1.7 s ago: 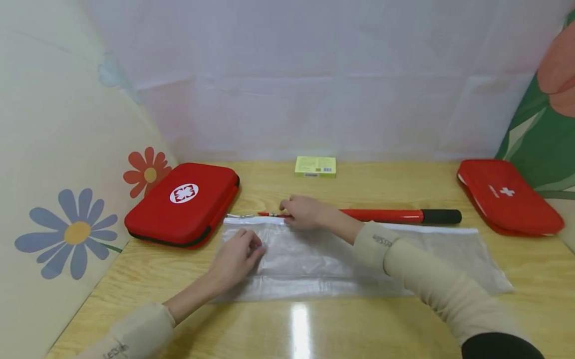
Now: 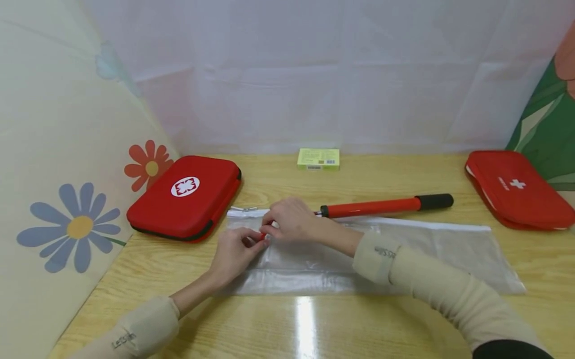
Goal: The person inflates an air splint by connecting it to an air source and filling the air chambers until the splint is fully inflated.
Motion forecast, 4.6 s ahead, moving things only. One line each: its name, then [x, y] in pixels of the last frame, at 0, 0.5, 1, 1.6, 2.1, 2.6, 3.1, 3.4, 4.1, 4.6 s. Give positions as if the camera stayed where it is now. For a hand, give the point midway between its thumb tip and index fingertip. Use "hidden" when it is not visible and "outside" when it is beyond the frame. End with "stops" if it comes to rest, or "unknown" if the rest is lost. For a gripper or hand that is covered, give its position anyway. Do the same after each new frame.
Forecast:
red hand air pump with black handle and hose: [370, 207] [357, 211] [360, 210] [355, 210] [366, 209] [371, 208] [363, 197] [330, 203] [315, 211] [311, 202]
left hand: [248, 241] [246, 242] [245, 242] [244, 243] [245, 244] [257, 222] [317, 200] [303, 205] [292, 210] [287, 206]
right hand: [245, 230] [243, 234] [243, 232] [242, 233] [264, 212] [406, 199] [400, 203] [401, 201] [383, 207] [393, 195]

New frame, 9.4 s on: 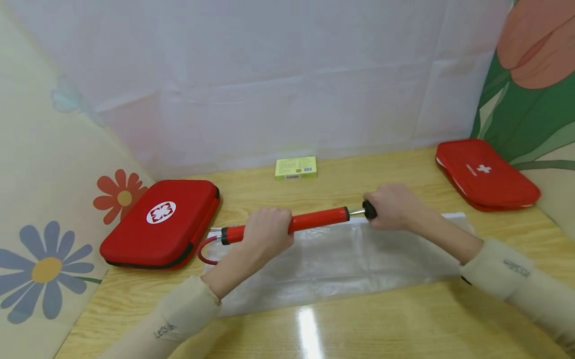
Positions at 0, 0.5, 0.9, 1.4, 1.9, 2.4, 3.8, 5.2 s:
red hand air pump with black handle and hose: [294, 222] [288, 220] [292, 226] [296, 229] [281, 228] [291, 230] [293, 229] [287, 220]
right hand: [354, 213] [363, 209] [367, 214] [342, 223] [376, 211] [353, 221] [337, 222] [354, 208]

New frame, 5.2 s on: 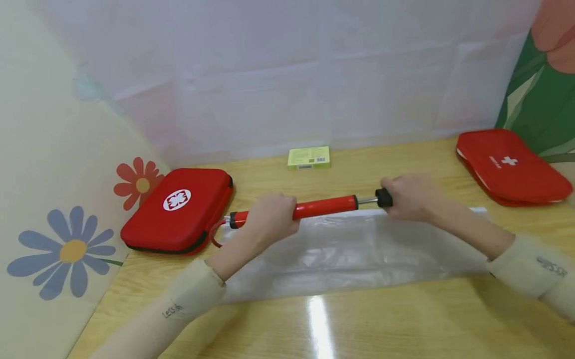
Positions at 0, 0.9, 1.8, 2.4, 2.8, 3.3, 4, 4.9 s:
red hand air pump with black handle and hose: [299, 210] [307, 206] [302, 213] [312, 215] [290, 216] [302, 218] [292, 215] [299, 220]
left hand: [274, 216] [286, 213] [278, 218] [289, 222] [268, 221] [277, 222] [268, 219] [276, 225]
right hand: [368, 200] [346, 198] [356, 203] [346, 214] [388, 203] [364, 208] [400, 196] [373, 211]

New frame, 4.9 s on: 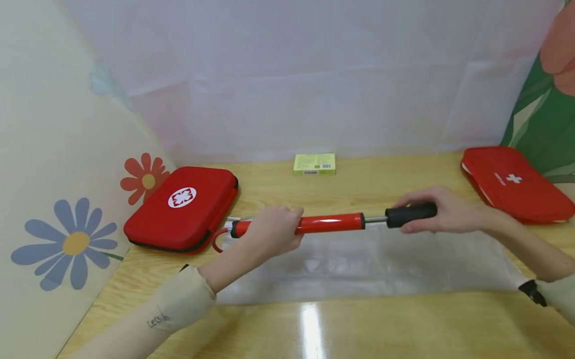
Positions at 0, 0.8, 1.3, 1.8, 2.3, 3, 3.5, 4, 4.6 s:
red hand air pump with black handle and hose: [304, 224] [318, 229] [299, 226] [316, 236] [313, 229] [321, 232] [297, 225] [320, 233] [308, 222]
left hand: [280, 228] [295, 232] [278, 230] [292, 237] [285, 232] [298, 235] [276, 233] [297, 237] [284, 227]
right hand: [378, 220] [372, 208] [396, 222] [380, 239] [363, 231] [363, 227] [387, 216] [365, 228] [399, 212]

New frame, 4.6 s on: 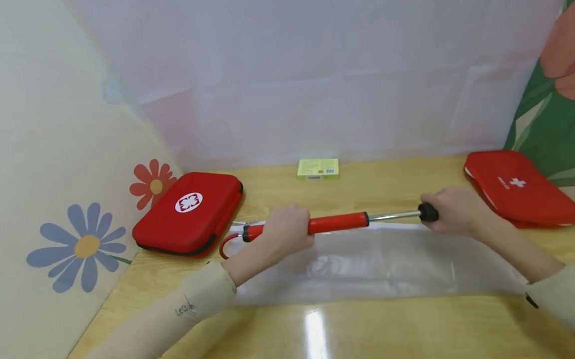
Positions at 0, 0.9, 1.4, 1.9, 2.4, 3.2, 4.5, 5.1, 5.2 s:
red hand air pump with black handle and hose: [312, 226] [309, 230] [316, 232] [323, 226] [316, 227] [301, 227] [305, 231] [323, 235] [324, 238]
left hand: [288, 231] [285, 234] [293, 238] [299, 232] [289, 232] [279, 233] [282, 236] [301, 239] [301, 241]
right hand: [402, 216] [361, 224] [377, 226] [365, 223] [387, 219] [393, 219] [402, 222] [361, 234] [359, 237]

